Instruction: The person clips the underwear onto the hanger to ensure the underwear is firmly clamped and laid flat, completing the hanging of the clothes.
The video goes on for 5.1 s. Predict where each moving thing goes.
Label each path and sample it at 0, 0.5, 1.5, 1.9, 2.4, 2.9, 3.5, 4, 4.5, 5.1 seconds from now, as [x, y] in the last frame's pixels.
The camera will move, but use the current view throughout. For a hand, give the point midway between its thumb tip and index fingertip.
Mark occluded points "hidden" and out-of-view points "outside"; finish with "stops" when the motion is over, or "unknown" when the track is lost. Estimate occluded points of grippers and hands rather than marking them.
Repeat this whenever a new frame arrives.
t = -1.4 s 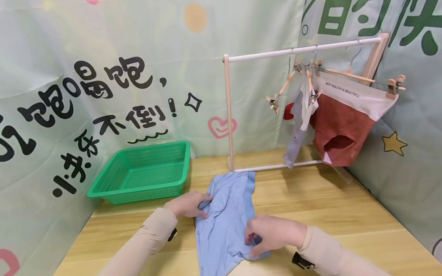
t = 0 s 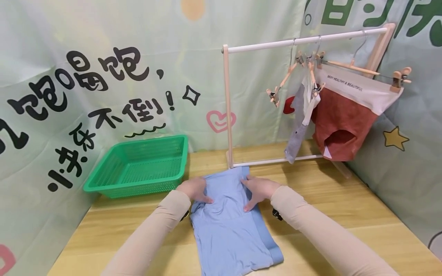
wooden clip hanger: [285, 78] [285, 78] [285, 78] [285, 78] [285, 78] [285, 78] [285, 78] [291, 74] [292, 75] [294, 72]
left hand: [211, 199] [209, 192] [216, 209] [216, 207] [218, 195] [223, 184] unknown
right hand: [246, 196] [249, 196] [259, 218] [258, 219] [255, 213] unknown

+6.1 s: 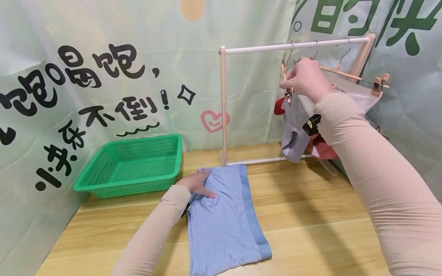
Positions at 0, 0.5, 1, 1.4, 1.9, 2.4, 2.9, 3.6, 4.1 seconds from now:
wooden clip hanger: [285, 76] [286, 74] [291, 75] [298, 77] [304, 88] [296, 106] [286, 125] [271, 160] [265, 177]
right hand: [290, 86] [290, 81] [296, 82] [304, 84] [309, 94] [301, 112] [292, 131] [278, 168] [272, 185]

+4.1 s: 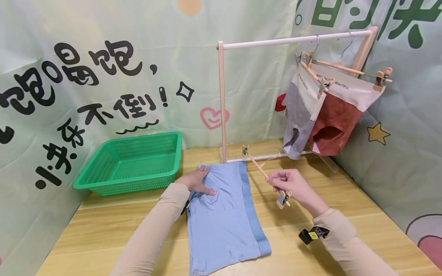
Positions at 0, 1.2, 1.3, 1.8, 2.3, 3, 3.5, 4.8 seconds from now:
wooden clip hanger: [264, 175] [263, 191] [263, 191] [262, 194] stops
right hand: [272, 183] [271, 204] [271, 205] [272, 211] [274, 213] [274, 213] [286, 222] [286, 232]

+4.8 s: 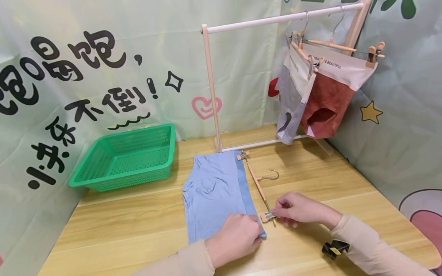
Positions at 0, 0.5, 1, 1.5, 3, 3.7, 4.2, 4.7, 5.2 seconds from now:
left hand: [264, 239] [261, 239] [259, 238] [256, 234] [259, 232] [252, 228] stops

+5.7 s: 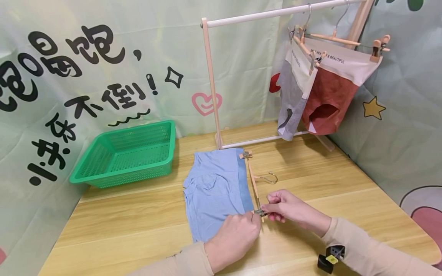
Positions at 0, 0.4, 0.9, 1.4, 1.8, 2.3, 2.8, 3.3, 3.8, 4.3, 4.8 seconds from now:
left hand: [255, 225] [256, 226] [257, 230] [259, 234] [258, 238] [258, 240] [249, 213] [238, 162] [241, 151] stops
right hand: [274, 209] [273, 211] [273, 213] [272, 217] [273, 218] [274, 221] [276, 222] [274, 189] [261, 159] [255, 156] [254, 157]

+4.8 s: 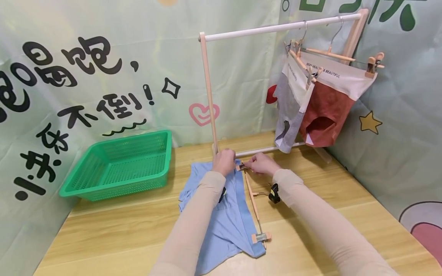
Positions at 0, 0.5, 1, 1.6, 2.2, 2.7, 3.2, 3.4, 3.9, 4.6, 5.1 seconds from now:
left hand: [237, 161] [236, 159] [238, 160] [240, 163] [239, 158] [239, 154] stops
right hand: [252, 168] [251, 165] [251, 166] [254, 171] [255, 165] [257, 160] [256, 159] [256, 158] [255, 157] [252, 158] [250, 160]

